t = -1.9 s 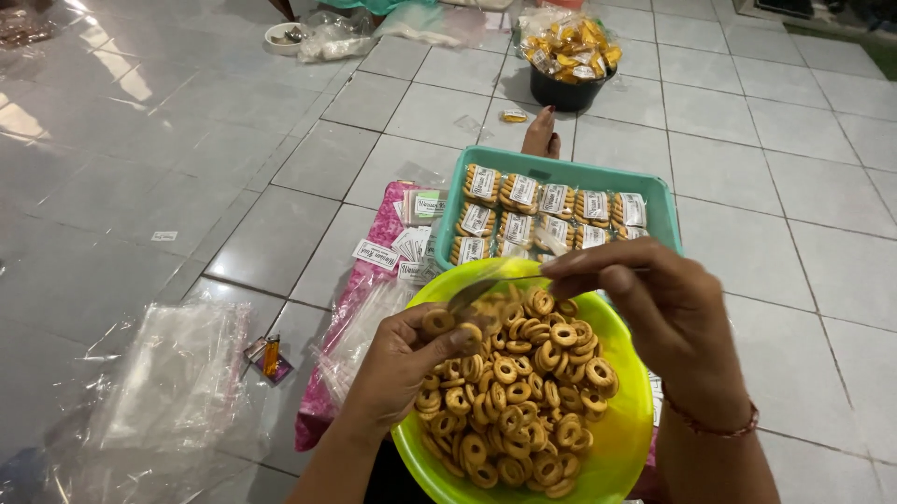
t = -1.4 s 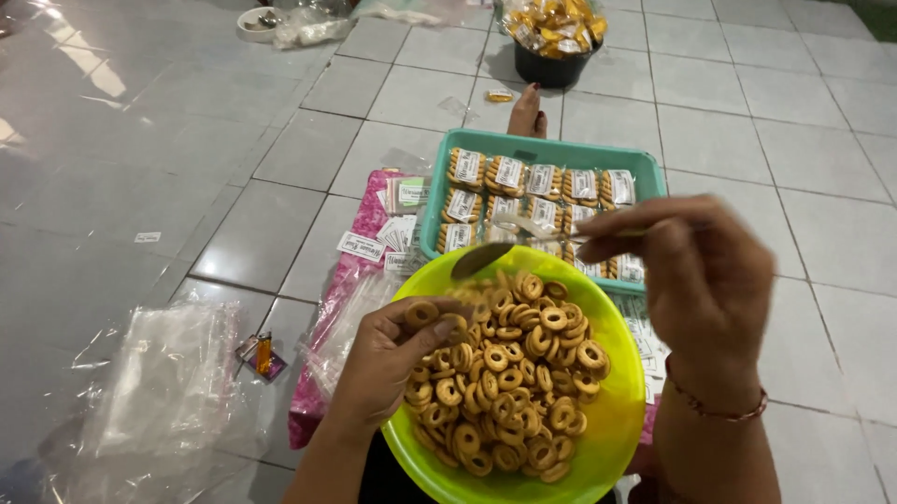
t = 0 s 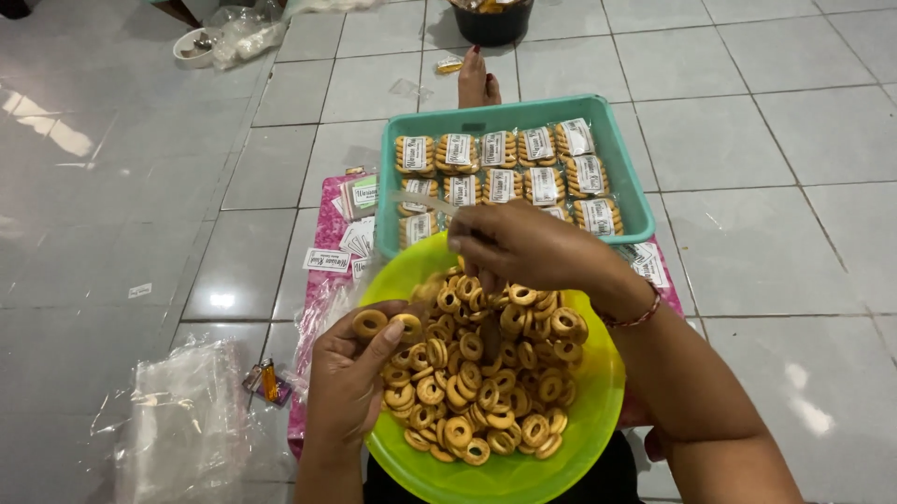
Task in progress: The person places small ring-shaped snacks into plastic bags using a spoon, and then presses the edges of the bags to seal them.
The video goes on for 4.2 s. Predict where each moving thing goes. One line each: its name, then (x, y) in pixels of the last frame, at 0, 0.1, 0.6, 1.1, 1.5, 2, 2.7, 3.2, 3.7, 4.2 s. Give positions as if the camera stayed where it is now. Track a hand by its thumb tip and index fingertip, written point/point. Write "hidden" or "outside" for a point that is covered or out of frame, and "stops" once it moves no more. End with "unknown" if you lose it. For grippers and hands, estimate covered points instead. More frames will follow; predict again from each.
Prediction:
metal spoon: (493, 311) (490, 315) (476, 279) (480, 263) (477, 265) (474, 264) (563, 193) (565, 153) (482, 234) (460, 261)
ring-shaped snack: hidden hidden hidden hidden (454, 333) (456, 335) (494, 270) (458, 202) (420, 302) (428, 311)
left hand: (398, 330)/(399, 308) (397, 330)/(398, 308) (397, 329)/(398, 307) (396, 331)/(398, 307) (396, 331)/(397, 306) (396, 329)/(400, 306) (397, 329)/(399, 304) (410, 338)/(414, 313) (412, 341)/(416, 314) (407, 334)/(412, 309)
right hand: (456, 246)/(465, 262) (450, 250)/(462, 266) (467, 201)/(468, 220) (475, 211)/(470, 221) (475, 206)/(467, 222) (476, 203)/(471, 222) (610, 103)/(583, 110) (650, 75)/(627, 73) (521, 184)/(500, 175) (512, 243)/(499, 225)

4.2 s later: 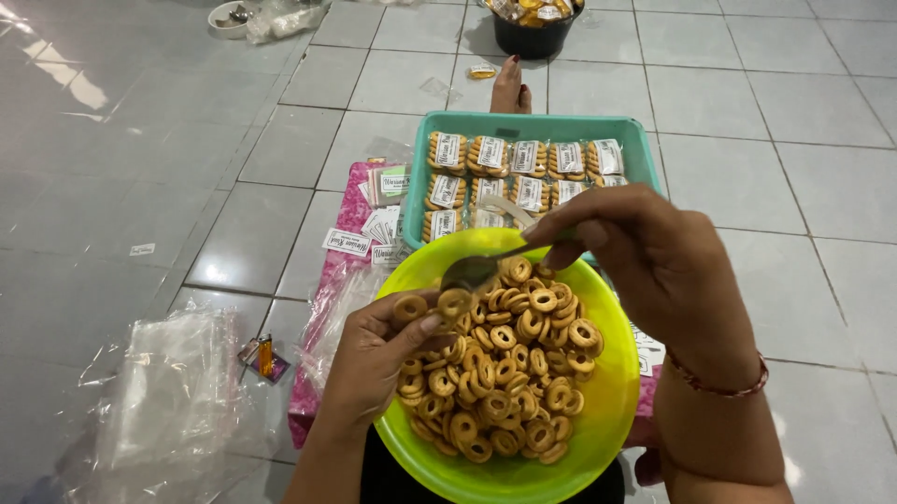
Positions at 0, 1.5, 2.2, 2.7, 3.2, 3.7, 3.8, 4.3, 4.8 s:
metal spoon: (521, 251) (589, 197) (493, 258) (510, 238) (579, 208) (609, 159) (576, 176) (462, 252) (477, 245)
small clear plastic bag of ring snacks: (443, 293) (430, 284) (431, 280) (428, 278) (428, 277) (436, 278) (436, 279) (444, 287) (445, 290)
ring-shaped snack: (454, 302) (430, 297) (431, 295) (430, 292) (430, 291) (436, 297) (438, 297) hidden hidden
ring-shaped snack: hidden hidden hidden hidden (519, 270) (494, 192) (475, 216) (410, 294) (408, 299)
left hand: (436, 322)/(442, 298) (416, 306)/(420, 284) (416, 307)/(419, 282) (415, 304)/(419, 282) (415, 302)/(420, 281) (421, 308)/(428, 286) (424, 308)/(426, 289) (442, 321)/(444, 303) (444, 327)/(446, 302)
right hand: (579, 239)/(566, 219) (653, 135)/(639, 123) (498, 238)/(500, 233) (523, 190)/(514, 201) (624, 133)/(599, 136) (699, 87)/(681, 83) (645, 113)/(627, 106) (528, 239)/(515, 226) (522, 200)/(508, 190)

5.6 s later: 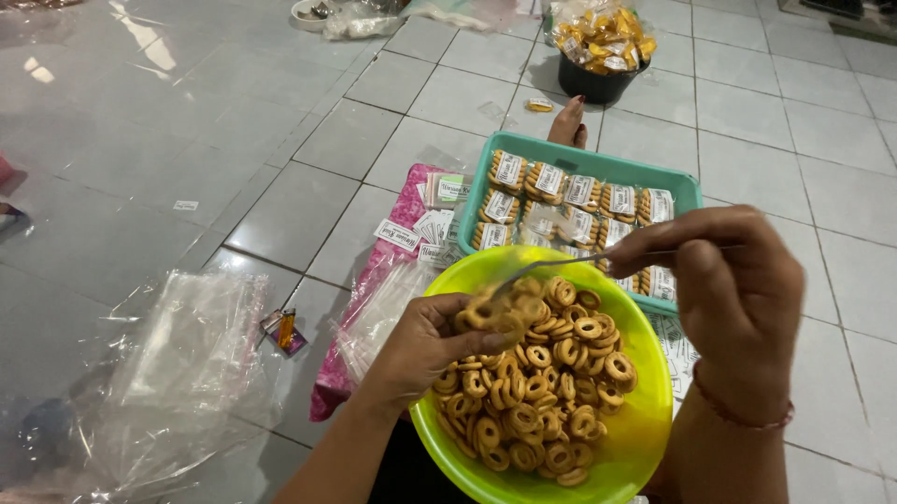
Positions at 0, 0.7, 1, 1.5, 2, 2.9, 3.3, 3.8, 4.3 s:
metal spoon: (568, 260) (568, 251) (738, 207) (575, 282) (572, 280) (584, 280) (577, 287) (571, 267) (570, 279)
small clear plastic bag of ring snacks: (505, 304) (501, 304) (496, 298) (490, 294) stops
ring-shaped snack: (479, 314) (473, 316) (468, 307) stops
left hand: (499, 345)/(500, 320) (498, 340)/(503, 313) (491, 331)/(494, 307) stops
right hand: (691, 246)/(671, 236) (709, 244)/(682, 234) outside/(855, 197) (585, 263)/(574, 258) (600, 227)/(578, 235) (595, 243)/(584, 237) (597, 248)/(576, 245) (598, 248)/(572, 240) (591, 251)/(572, 249)

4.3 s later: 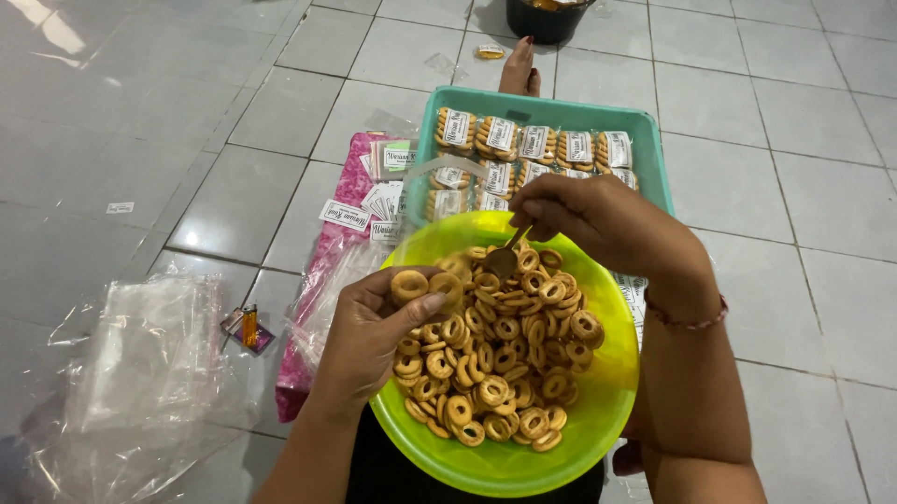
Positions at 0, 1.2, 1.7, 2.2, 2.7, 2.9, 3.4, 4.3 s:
metal spoon: (517, 237) (631, 153) (545, 221) (569, 181) (542, 223) (524, 251) (528, 248) (650, 185)
small clear plastic bag of ring snacks: (435, 270) (464, 283) (464, 286) (469, 290) (464, 286) (460, 284) (457, 284) (441, 276)
ring-shaped snack: (409, 286) (432, 295) (440, 300) (441, 304) (439, 301) (436, 299) (430, 299) (412, 294)
ring-shaped snack: hidden (521, 191) (473, 272) (500, 235) (475, 293) (471, 296) (465, 296) (449, 286)
left hand: (437, 299)/(435, 273) (458, 324)/(460, 295) (461, 328)/(466, 300) (461, 335)/(465, 306) (459, 332)/(463, 286) (451, 328)/(459, 290) (451, 328)/(457, 276) (442, 308)/(442, 278)
right hand: (536, 203)/(517, 204) (746, 76)/(717, 68) (597, 183)/(573, 173) (634, 105)/(609, 107) (582, 169)/(557, 162) (590, 233)/(568, 222) (608, 245)/(590, 229) (764, 116)/(746, 108)

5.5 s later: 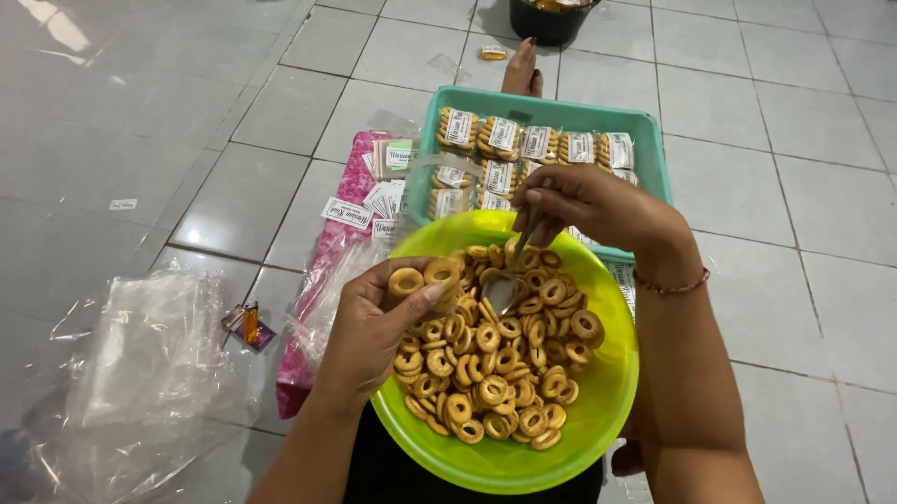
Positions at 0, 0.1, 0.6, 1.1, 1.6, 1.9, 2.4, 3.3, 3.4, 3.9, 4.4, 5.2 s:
metal spoon: (520, 245) (521, 243) (540, 221) (526, 204) (517, 224) (529, 219) (623, 142) (503, 240) (520, 228) (498, 256) (514, 182) (540, 229)
small clear plastic bag of ring snacks: (430, 266) (430, 265) (430, 263) (430, 261) (427, 261) (430, 262) (447, 273) (457, 275) (458, 274) (453, 278) (458, 276) (431, 265)
ring-shaped snack: hidden hidden hidden hidden (482, 287) (487, 285) (507, 176) (449, 285) (449, 284) (431, 298) (432, 297) (409, 283)
left hand: (439, 288)/(435, 265) (439, 287)/(435, 264) (436, 286)/(433, 261) (437, 285)/(433, 261) (434, 285)/(431, 264) (436, 286)/(431, 262) (450, 306)/(449, 273) (460, 324)/(465, 284) (459, 324)/(464, 283) (457, 330)/(465, 294) (460, 322)/(464, 280) (441, 301)/(441, 270)
right hand: (534, 192)/(519, 201) (536, 189)/(521, 200) (559, 158)/(542, 173) (558, 152)/(535, 155) (535, 164)/(516, 183) (556, 152)/(533, 173) (754, 72)/(706, 73) (601, 237)/(580, 220) (665, 238)/(626, 201) (597, 225)/(563, 210) (786, 152)/(732, 139) (545, 191)/(527, 183)

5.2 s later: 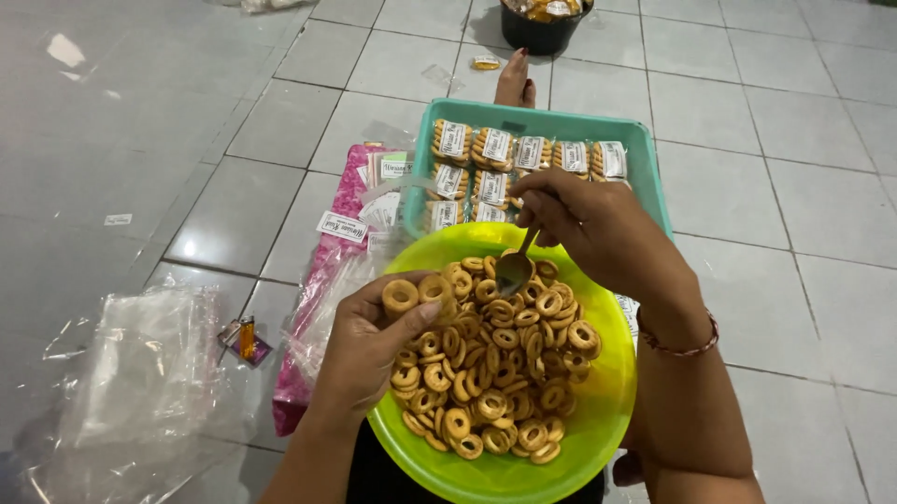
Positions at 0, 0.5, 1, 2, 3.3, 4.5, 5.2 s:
metal spoon: (528, 241) (520, 244) (512, 257) (525, 250) (489, 243) (564, 195) (502, 260)
small clear plastic bag of ring snacks: (422, 277) (423, 277) (422, 278) (421, 278) (415, 276) (456, 300) (458, 299)
ring-shaped snack: (399, 295) (400, 296) (400, 295) (398, 294) (394, 293) (431, 316) (433, 317)
ring-shaped snack: hidden hidden hidden hidden (456, 297) (481, 244) (464, 315)
left hand: (432, 313)/(432, 282) (433, 311)/(435, 280) (439, 309)/(431, 277) (437, 308)/(429, 278) (434, 305)/(426, 274) (455, 344)/(456, 322) (455, 347)/(458, 317)
right hand: (532, 203)/(515, 196) (519, 220)/(507, 211) (518, 212)/(494, 212) (532, 189)/(518, 206) (513, 179)/(494, 200) (642, 123)/(613, 127) (575, 232)/(548, 232)

